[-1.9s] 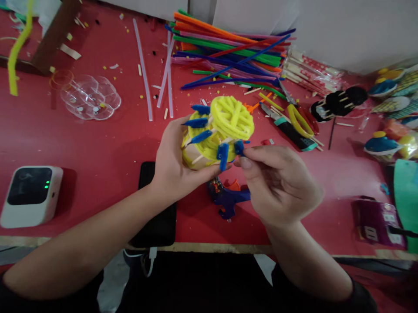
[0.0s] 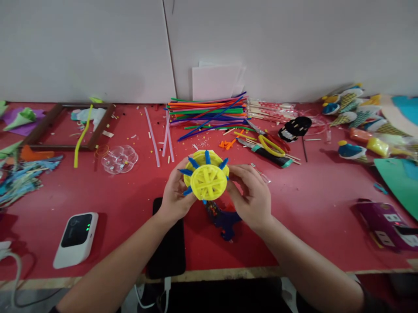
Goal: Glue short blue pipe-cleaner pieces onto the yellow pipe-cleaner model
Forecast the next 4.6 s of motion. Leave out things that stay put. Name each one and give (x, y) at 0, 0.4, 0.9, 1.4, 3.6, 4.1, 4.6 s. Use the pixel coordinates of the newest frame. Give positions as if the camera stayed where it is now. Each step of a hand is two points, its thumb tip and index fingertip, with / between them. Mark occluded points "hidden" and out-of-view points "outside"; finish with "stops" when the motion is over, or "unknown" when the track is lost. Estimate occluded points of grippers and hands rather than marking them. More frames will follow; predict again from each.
yellow pipe-cleaner model: (206, 177) (202, 174) (198, 169) (182, 155) (185, 164) (196, 173) (168, 153)
blue hot glue gun: (224, 220) (224, 220) (224, 220) (224, 220) hidden hidden (300, 183)
left hand: (209, 200)/(193, 163) (203, 192)/(187, 160) (201, 189)/(185, 163) (190, 173)/(173, 155) (195, 180)/(171, 157) (207, 195)/(179, 168) (170, 165)/(166, 162)
right hand: (228, 179)/(221, 169) (268, 156)/(262, 152) (267, 159)/(260, 158) (236, 172)/(232, 173) unknown

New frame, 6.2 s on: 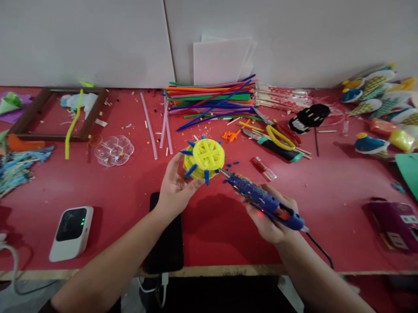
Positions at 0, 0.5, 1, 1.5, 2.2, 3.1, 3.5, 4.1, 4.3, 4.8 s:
yellow pipe-cleaner model: (205, 159) (206, 159) (205, 159) (202, 158) (174, 145) (173, 145) (185, 151) (210, 161) stops
blue hot glue gun: (265, 202) (265, 200) (264, 201) (263, 201) (250, 198) (220, 211) stops
short blue pipe-cleaner piece: (207, 177) (208, 177) (207, 176) (204, 175) (170, 155) (173, 156) (191, 166) (215, 180) stops
short blue pipe-cleaner piece: (204, 169) (204, 169) (204, 169) (204, 169) (204, 169) (204, 169) (222, 157) (235, 176) (234, 175) (231, 178)
left hand: (204, 185)/(187, 154) (205, 186)/(189, 152) (203, 185)/(188, 154) (201, 183)/(184, 153) (183, 165)/(167, 147) (183, 166)/(162, 147) (194, 177)/(169, 151) (209, 188)/(190, 157) (209, 190)/(190, 157) (211, 195)/(191, 158)

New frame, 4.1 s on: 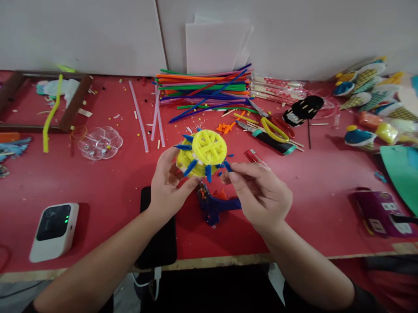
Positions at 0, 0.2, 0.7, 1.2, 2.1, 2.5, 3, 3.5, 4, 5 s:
short blue pipe-cleaner piece: (227, 166) (226, 165) (223, 168) (224, 168) (222, 168) (219, 167) stops
left hand: (201, 182)/(181, 149) (202, 183)/(182, 149) (204, 188)/(183, 150) (204, 185)/(184, 150) (206, 194)/(183, 150) (206, 189)/(183, 150) (206, 195)/(183, 151) (206, 195)/(184, 151) (205, 188)/(185, 152) (204, 192)/(182, 152)
right hand: (230, 179)/(227, 168) (229, 178)/(226, 170) (228, 175)/(224, 169) (230, 175)/(228, 170) (229, 174)/(226, 171) (227, 174)/(221, 172) stops

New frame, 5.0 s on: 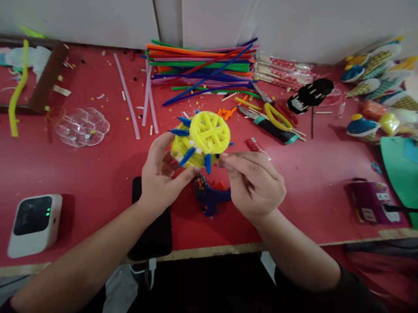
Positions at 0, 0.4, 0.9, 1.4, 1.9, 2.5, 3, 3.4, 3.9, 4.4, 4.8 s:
yellow pipe-cleaner model: (202, 140) (199, 140) (204, 145) (195, 142) (115, 80) (154, 133) (180, 152) (181, 152) stops
blue hot glue gun: (210, 197) (210, 197) (210, 197) (210, 197) (210, 197) (242, 200) (261, 205) (265, 203) (289, 194) stops
long blue pipe cleaner: (216, 69) (216, 69) (216, 69) (216, 69) (216, 69) (216, 69) (216, 69) (216, 69) (216, 69) (212, 64) (209, 62)
short blue pipe-cleaner piece: (208, 163) (200, 166) (184, 169) hidden hidden hidden hidden hidden hidden hidden hidden
short blue pipe-cleaner piece: (218, 156) (218, 160) (205, 174) hidden hidden hidden hidden hidden hidden hidden hidden
left hand: (200, 183)/(175, 138) (201, 184)/(174, 136) (195, 172)/(195, 148) (200, 171)/(184, 143) (138, 114)/(129, 117) (164, 154)/(145, 131) (172, 166)/(169, 141) unknown
right hand: (230, 165)/(217, 160) (242, 166)/(248, 142) (227, 159)/(222, 159) (227, 158)/(217, 155) (232, 197)/(222, 182) (256, 194)/(242, 186) (275, 185)/(256, 184) (289, 182)/(274, 175) (291, 149)/(277, 144) (228, 68)/(217, 72) (230, 20)/(239, 49)

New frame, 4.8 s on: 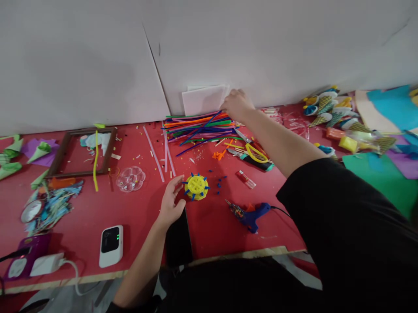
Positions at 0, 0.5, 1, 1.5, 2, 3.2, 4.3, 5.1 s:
blue hot glue gun: (249, 216) (249, 216) (249, 216) (252, 219) (272, 207) (280, 204) stops
yellow-handled scissors: (253, 151) (253, 151) (253, 151) (253, 151) (253, 151) (260, 149) (266, 239) (266, 238)
long blue pipe cleaner: (206, 124) (236, 106) (221, 230) (206, 216) (207, 219) (210, 216) (209, 222) (210, 222)
left hand: (182, 201)/(182, 179) (165, 193)/(164, 192) (206, 224)/(214, 214) (207, 219)/(211, 214) (207, 222)/(211, 211) (213, 217)/(213, 220) (213, 220)/(216, 210) (215, 221)/(219, 210)
right hand: (216, 103)/(225, 114) (270, 88)/(265, 90) (247, 215)/(232, 214) (263, 213)/(253, 201) (282, 195)/(277, 198) (263, 155)/(263, 150) (250, 240)/(270, 251) (250, 240)/(267, 251)

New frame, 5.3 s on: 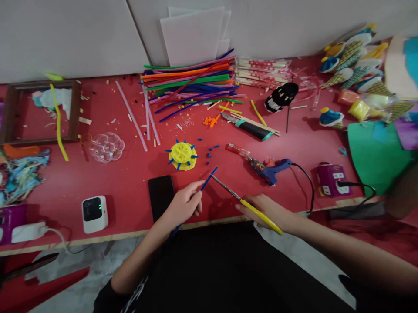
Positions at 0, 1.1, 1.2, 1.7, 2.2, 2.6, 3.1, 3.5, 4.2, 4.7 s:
yellow-handled scissors: (249, 206) (263, 122) (259, 120) (254, 126) stops
long blue pipe cleaner: (196, 193) (121, 117) (152, 68) (184, 121) (166, 123) stops
short blue pipe-cleaner piece: hidden (218, 159) (218, 159) (218, 159) (213, 156) (187, 153) hidden hidden hidden (204, 177)
left hand: (201, 194)/(206, 183) (133, 128)/(144, 116) (155, 83)/(167, 71) (192, 116)/(200, 105) (169, 181)/(148, 145) (194, 173)/(163, 142) (192, 174)/(170, 150) (196, 178)/(173, 153) (197, 175)/(176, 155) (194, 173)/(176, 157)
right hand: (234, 206)/(249, 216) (264, 127)/(266, 125) (260, 125)/(261, 121) (228, 150)/(223, 151) (219, 160)/(217, 163) (201, 158)/(205, 153) (204, 151)/(209, 147) (202, 160)/(209, 154) (205, 155)/(214, 151) (219, 180)/(212, 183)

